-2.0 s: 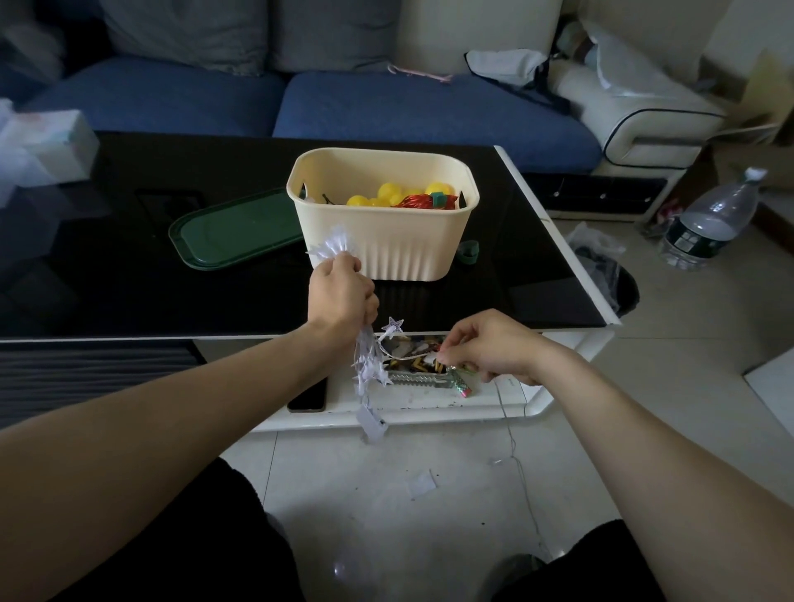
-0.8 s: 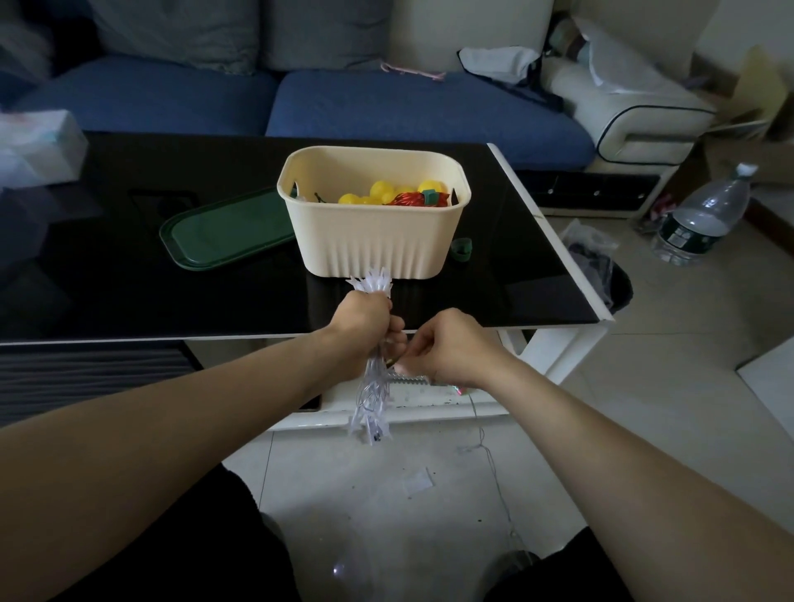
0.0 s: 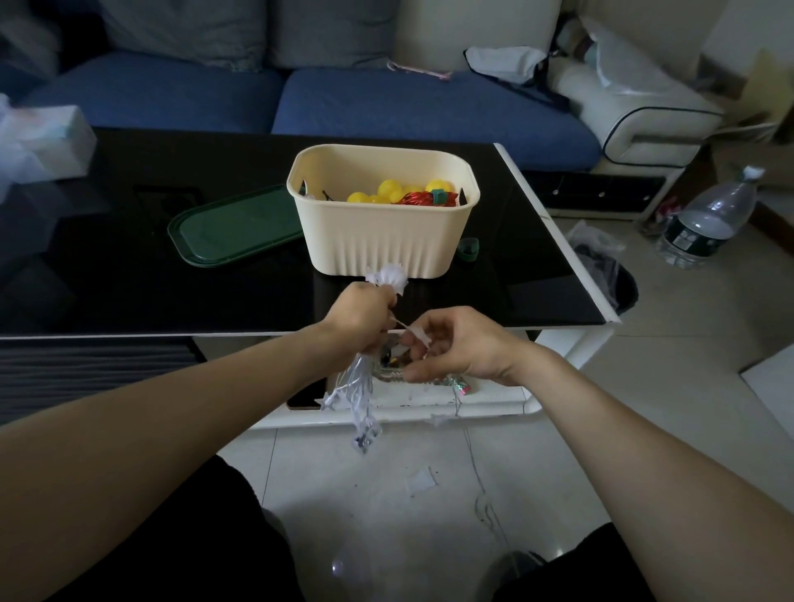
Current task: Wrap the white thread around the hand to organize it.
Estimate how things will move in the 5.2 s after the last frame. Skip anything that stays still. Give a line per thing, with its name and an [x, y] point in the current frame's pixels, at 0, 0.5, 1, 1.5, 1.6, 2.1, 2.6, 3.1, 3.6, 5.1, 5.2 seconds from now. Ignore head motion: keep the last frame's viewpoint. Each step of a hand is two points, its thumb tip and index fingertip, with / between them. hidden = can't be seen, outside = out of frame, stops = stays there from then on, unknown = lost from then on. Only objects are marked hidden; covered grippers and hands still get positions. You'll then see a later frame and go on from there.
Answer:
white star string lights: [362, 365] [371, 366] [375, 370] [376, 367] [373, 364] [365, 344] [356, 320] [364, 341] [376, 381] [352, 345] [360, 346]
left hand: [385, 299]/[389, 308] [398, 292]/[398, 312] [414, 296]/[412, 322] [407, 291]/[405, 320] [398, 291]/[400, 314] [363, 274]/[380, 285] [344, 254]/[353, 261] [365, 267]/[369, 278] [408, 316]/[415, 340] [363, 269]/[370, 281] [376, 268]/[382, 283]
right hand: [404, 378]/[403, 351] [410, 305]/[410, 313] [420, 293]/[415, 305] [421, 299]/[410, 303] [419, 311]/[399, 295] [398, 331]/[411, 317] [416, 331]/[441, 368] [445, 329]/[455, 344] [391, 357]/[419, 354] [438, 383]/[451, 388] [426, 385]/[435, 366]

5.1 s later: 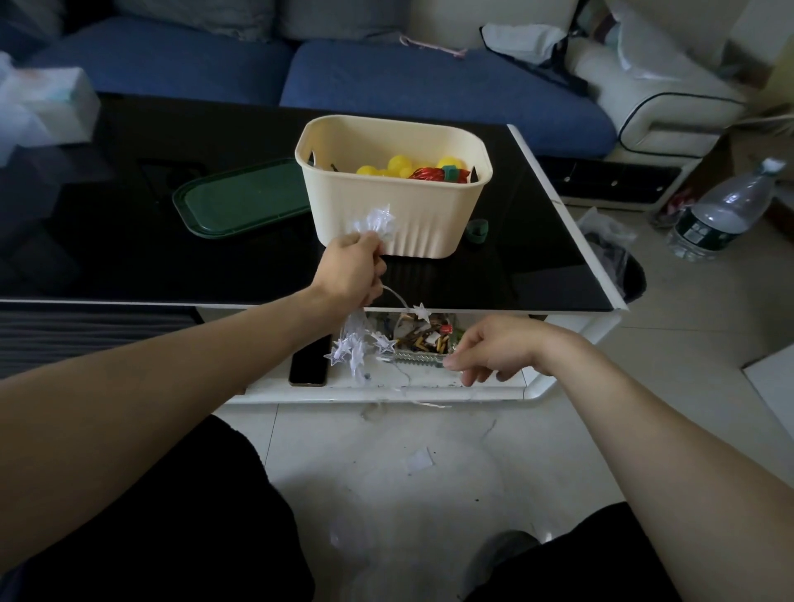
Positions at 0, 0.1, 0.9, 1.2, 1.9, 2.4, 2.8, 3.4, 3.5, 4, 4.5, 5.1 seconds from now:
white star string lights: [357, 320] [365, 322] [372, 322] [394, 324] [375, 351] [384, 354] [378, 320] [371, 299] [375, 302] [357, 308] [347, 307] [370, 316]
left hand: [371, 244]/[378, 256] [384, 243]/[390, 258] [390, 237]/[401, 261] [413, 253]/[415, 263] [422, 293]/[426, 305] [425, 283]/[435, 310] [386, 243]/[398, 258] [361, 219]/[381, 238] [369, 219]/[377, 237] [349, 217]/[357, 233] [350, 221]/[352, 238] [371, 230]/[383, 253]
right hand: [442, 362]/[454, 367] [430, 364]/[439, 346] [469, 281]/[474, 282] [431, 297]/[438, 300] [440, 312]/[447, 293] [429, 284]/[443, 280] [415, 283]/[421, 295] [396, 337]/[395, 341] [401, 335]/[398, 334] [421, 347]/[442, 365] [406, 338]/[419, 366] [399, 322]/[396, 322]

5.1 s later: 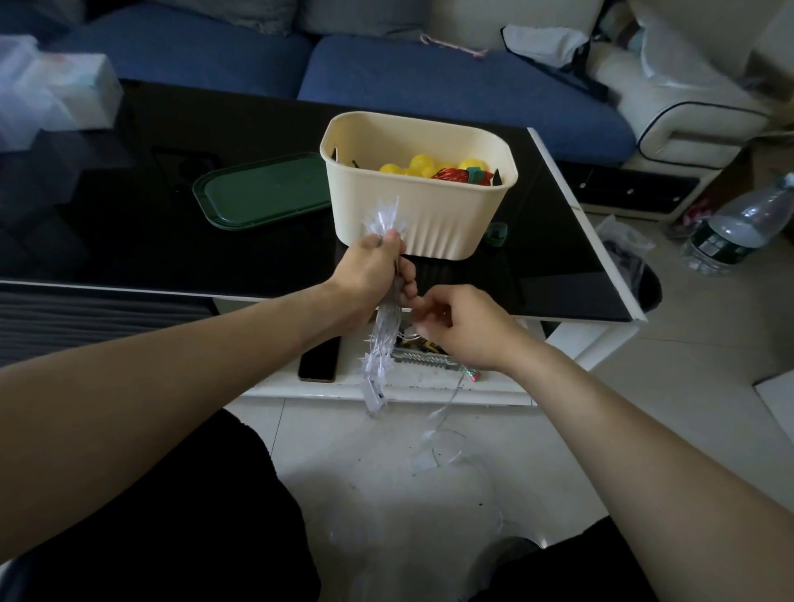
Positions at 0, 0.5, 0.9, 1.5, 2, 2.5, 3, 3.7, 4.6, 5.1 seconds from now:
white star string lights: [388, 315] [390, 331] [389, 346] [384, 327] [386, 315] [381, 312] [396, 327] [399, 343] [383, 328] [388, 294]
left hand: [393, 229]/[405, 253] [404, 256]/[414, 279] [417, 283]/[426, 317] [404, 261]/[411, 287] [400, 234]/[404, 258] [390, 235]/[402, 258] [414, 256]/[420, 279] [439, 271]/[442, 296] [402, 251]/[406, 279] [371, 227]/[385, 239]
right hand: [417, 323]/[415, 323] [413, 355]/[420, 343] [427, 343]/[439, 335] [417, 277]/[433, 295] [424, 290]/[425, 332] [441, 302]/[442, 298] [436, 316]/[432, 309] [442, 276]/[446, 279] [399, 318]/[404, 249] [419, 330]/[422, 326]

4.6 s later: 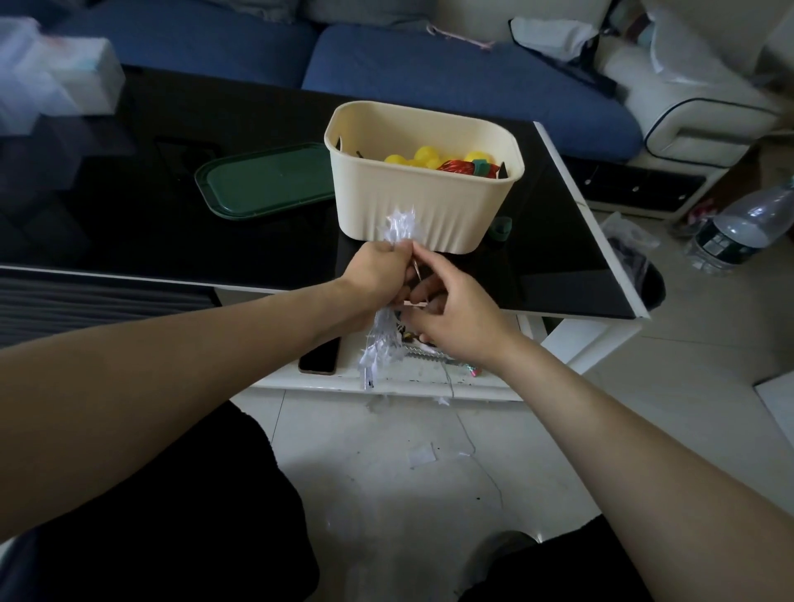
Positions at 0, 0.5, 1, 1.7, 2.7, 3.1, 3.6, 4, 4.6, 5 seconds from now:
white star string lights: [385, 320] [391, 286] [373, 304] [401, 315] [395, 308] [395, 313] [398, 319] [401, 318] [403, 321] [415, 322]
left hand: [405, 243]/[409, 272] [375, 219]/[388, 230] [376, 226]/[380, 244] [405, 264]/[416, 271] [409, 243]/[415, 261] [412, 246]/[418, 267] [422, 250]/[428, 271] [427, 246]/[429, 267] [433, 252]/[435, 272] [436, 264]/[445, 282]
right hand: [401, 310]/[407, 241] [421, 323]/[424, 319] [439, 347]/[451, 352] [430, 333]/[457, 318] [424, 343]/[437, 354] [456, 305]/[452, 307] [451, 287]/[442, 281] [452, 291]/[444, 286] [452, 280]/[445, 284] [457, 275]/[468, 254]

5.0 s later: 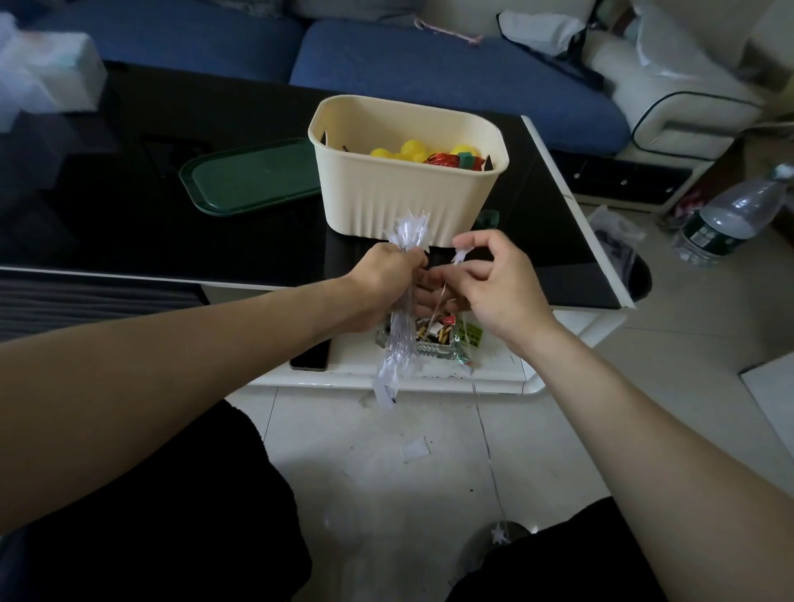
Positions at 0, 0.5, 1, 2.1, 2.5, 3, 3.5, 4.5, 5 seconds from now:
white star string lights: [402, 315] [397, 322] [393, 323] [375, 269] [363, 283] [371, 301] [401, 308] [382, 308] [373, 298]
left hand: [422, 257]/[431, 274] [427, 256]/[442, 287] [432, 255]/[424, 289] [375, 206]/[388, 222] [360, 201]/[365, 217] [404, 222]/[393, 231] [427, 243]/[420, 258] [398, 252]/[402, 263] [383, 234]/[391, 249]
right hand: [443, 267]/[453, 247] [433, 253]/[439, 267] [435, 259]/[436, 269] [444, 296]/[468, 281] [463, 338]/[470, 345] [461, 287]/[456, 290] [431, 326]/[434, 309] [404, 326]/[412, 331] [419, 303]/[416, 314]

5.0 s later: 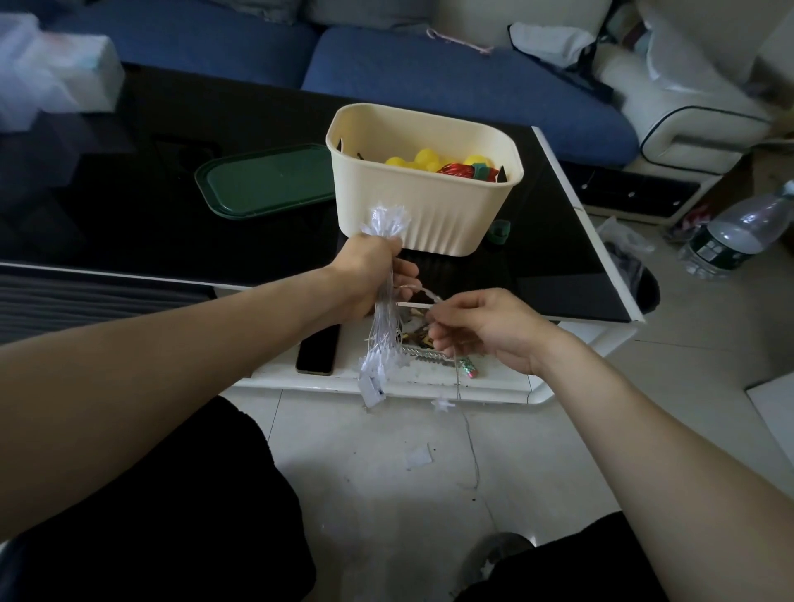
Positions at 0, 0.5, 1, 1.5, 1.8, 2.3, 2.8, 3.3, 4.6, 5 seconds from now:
white star string lights: [385, 305] [405, 319] [411, 323] [392, 334] [388, 334] [392, 290] [389, 288] [379, 284] [402, 312] [405, 319]
left hand: [397, 242]/[404, 258] [435, 270]/[447, 297] [444, 271]/[447, 295] [427, 276]/[428, 298] [423, 282]/[423, 302] [392, 228]/[404, 240] [390, 217]/[386, 227] [367, 210]/[376, 224] [416, 252]/[422, 268] [427, 265]/[429, 281]
right hand: [431, 313]/[427, 323] [440, 277]/[443, 273] [446, 270]/[448, 276] [432, 293]/[412, 288] [410, 312]/[412, 309] [423, 309]/[429, 313] [432, 313]/[453, 284] [439, 344]/[453, 346] [432, 320]/[419, 326] [420, 325]/[447, 312]

